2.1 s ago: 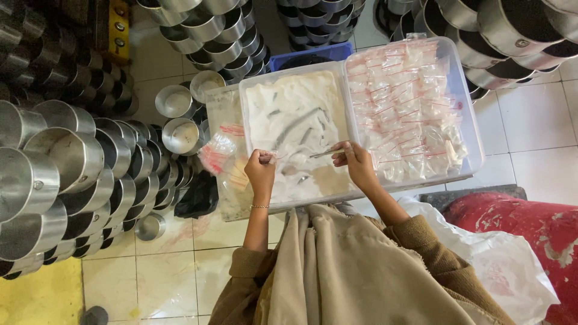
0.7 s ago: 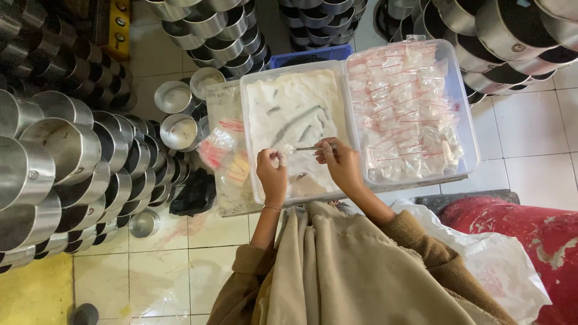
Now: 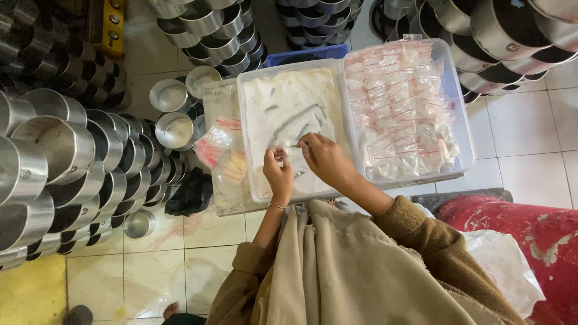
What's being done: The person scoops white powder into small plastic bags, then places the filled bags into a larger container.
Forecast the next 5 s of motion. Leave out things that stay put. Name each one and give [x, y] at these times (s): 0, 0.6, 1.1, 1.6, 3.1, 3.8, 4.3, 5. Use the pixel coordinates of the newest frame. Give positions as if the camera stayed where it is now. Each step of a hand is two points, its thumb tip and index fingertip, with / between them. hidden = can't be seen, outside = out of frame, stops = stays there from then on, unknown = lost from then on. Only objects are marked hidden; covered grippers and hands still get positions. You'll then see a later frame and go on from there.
metal spoon: [297, 146] [287, 148] [284, 151] [308, 140] [322, 139] [308, 161] [319, 152] [325, 149]
small clear zip bag: [286, 153] [280, 156] [281, 155] [277, 155] [267, 151] [264, 150] [270, 148] [275, 149]
left hand: [286, 152]/[281, 148] [279, 154]/[274, 150] [281, 152]/[279, 149] [278, 149]/[275, 149] [263, 145]/[260, 144] [261, 145]/[257, 145] [267, 144]/[262, 143] [275, 145]/[270, 144]
right hand: [303, 145]/[304, 142] [292, 149]/[295, 145] [289, 159]/[295, 156] [316, 142]/[316, 141] [339, 130]/[334, 133] [326, 146]/[318, 152] [342, 136]/[332, 143] [349, 133]/[339, 141]

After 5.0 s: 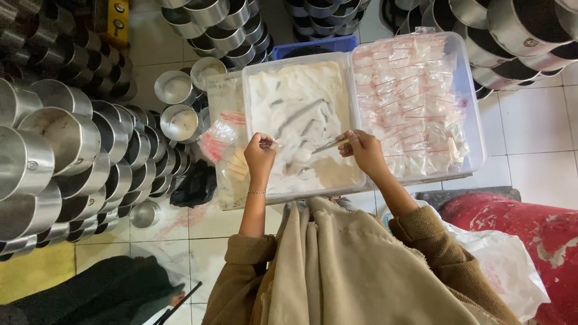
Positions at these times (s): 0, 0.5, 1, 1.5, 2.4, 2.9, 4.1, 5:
metal spoon: [325, 147] [322, 142] [315, 136] [311, 133] [298, 115] [298, 115] [291, 126] [287, 126]
small clear zip bag: [275, 146] [277, 147] [279, 148] [280, 147] [278, 144] [278, 143] [288, 135] [283, 137]
left hand: [275, 142]/[270, 140] [277, 145]/[273, 142] [281, 146]/[275, 144] [281, 146]/[276, 142] [273, 145]/[272, 140] [272, 140]/[273, 141] [286, 129]/[284, 131] [284, 127]/[288, 128]
right hand: [350, 131]/[340, 140] [350, 126]/[340, 133] [340, 122]/[332, 128] [331, 119]/[325, 124] [311, 89]/[306, 102] [308, 89]/[304, 101] [293, 128]/[293, 124] [297, 138]/[290, 133]

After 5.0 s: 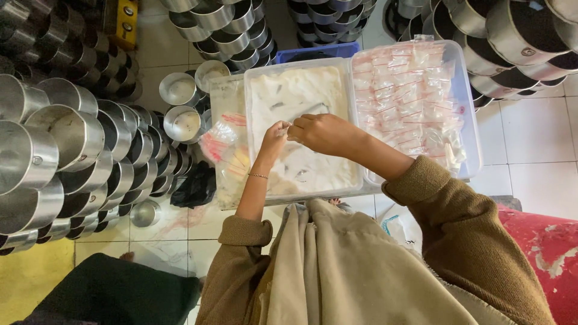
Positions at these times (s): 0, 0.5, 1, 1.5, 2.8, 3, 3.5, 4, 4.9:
metal spoon: [293, 125] [305, 121] [334, 136] [318, 162] [320, 155] [331, 151] [341, 142] [342, 145] [337, 141]
small clear zip bag: [288, 137] [288, 136] [286, 138] [284, 139] [283, 140] [289, 140] [299, 144] [302, 146] [306, 146]
left hand: [290, 128]/[293, 129] [287, 130]/[289, 135] [286, 133]/[286, 133] [284, 137]/[282, 136] [285, 136]/[282, 127] [288, 137]/[282, 137] [296, 139]/[293, 135] [300, 143]/[296, 140] [303, 146]/[298, 143]
right hand: [302, 138]/[295, 132] [308, 127]/[311, 121] [343, 129]/[342, 128] [338, 156]/[332, 157] [338, 145]/[329, 151] [350, 142]/[340, 146] [362, 137]/[353, 140] [364, 136]/[356, 141] [356, 136]/[348, 139]

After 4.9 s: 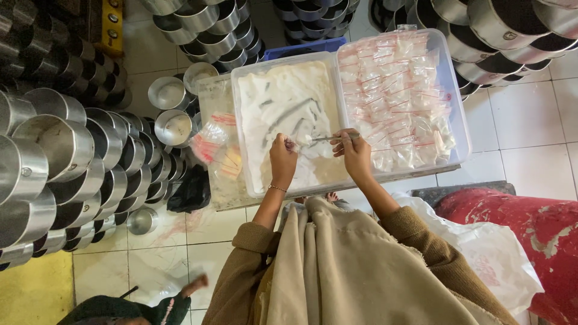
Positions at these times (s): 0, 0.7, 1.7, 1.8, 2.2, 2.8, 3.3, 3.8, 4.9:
metal spoon: [326, 138] [311, 137] [298, 132] [316, 134] [325, 162] [321, 166] stops
small clear zip bag: [296, 145] [298, 146] [285, 140] [285, 142] [282, 141] [296, 144] [297, 144] [293, 143] [353, 133]
left hand: [293, 145]/[288, 142] [299, 145]/[293, 143] [288, 138]/[286, 137] [289, 141]/[286, 140] [279, 134]/[280, 135] [295, 136]/[298, 135] [297, 140]/[297, 140] [287, 132]/[287, 136] [300, 138]/[302, 137]
right hand: [345, 132]/[337, 136] [323, 132]/[321, 134] [321, 142]/[312, 137] [327, 142]/[319, 135] [337, 187]/[325, 180] [306, 146]/[308, 138] [307, 133]/[309, 134] [300, 147]/[303, 142] [352, 129]/[357, 131]

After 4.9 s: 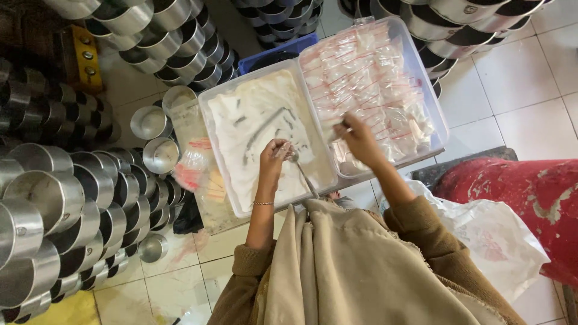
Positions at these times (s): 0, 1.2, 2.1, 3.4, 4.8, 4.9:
metal spoon: [303, 173] [303, 173] [303, 173] [299, 159] [290, 160] [289, 158]
small clear zip bag: [338, 132] [375, 52] [375, 43] stops
small clear zip bag: hidden hidden hidden [210, 158] [268, 163] [269, 162]
left hand: [287, 145]/[289, 144] [287, 150]/[291, 150] [269, 158]/[267, 159] [226, 162]/[218, 158] [269, 159]/[264, 157] [270, 160]/[265, 159]
right hand: [336, 128]/[341, 129] [379, 46]/[380, 46] [366, 64]/[363, 48] [309, 171]/[304, 167] [281, 156]/[276, 153] [281, 156]/[276, 154]

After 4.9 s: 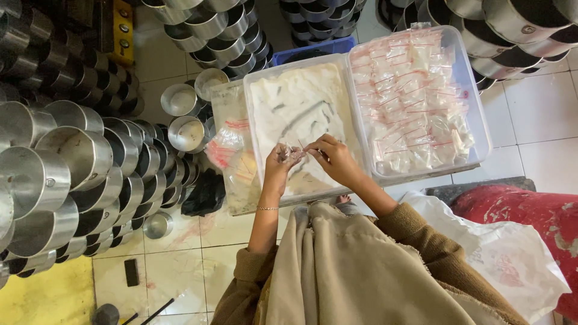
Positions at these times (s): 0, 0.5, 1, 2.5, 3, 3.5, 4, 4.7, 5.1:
metal spoon: [322, 153] [322, 152] [320, 155] [317, 149] [320, 150] [331, 143] [340, 134] [335, 103] [326, 113]
small clear zip bag: [297, 155] [303, 157] [304, 157] [304, 160] [306, 157] [284, 158] [278, 156] [268, 153] [267, 152]
left hand: [297, 154]/[292, 152] [308, 153]/[297, 153] [306, 154]/[300, 151] [305, 158]/[298, 162] [305, 153]/[303, 151] [283, 153]/[281, 149] [280, 150]/[275, 150] [266, 150]/[261, 147] [267, 147]/[263, 148]
right hand: [311, 151]/[307, 149] [313, 152]/[314, 149] [312, 156]/[314, 152] [309, 148]/[313, 146] [312, 152]/[315, 149] [328, 146]/[328, 145] [338, 137]/[336, 138] [339, 104]/[331, 103] [347, 109]/[331, 113]

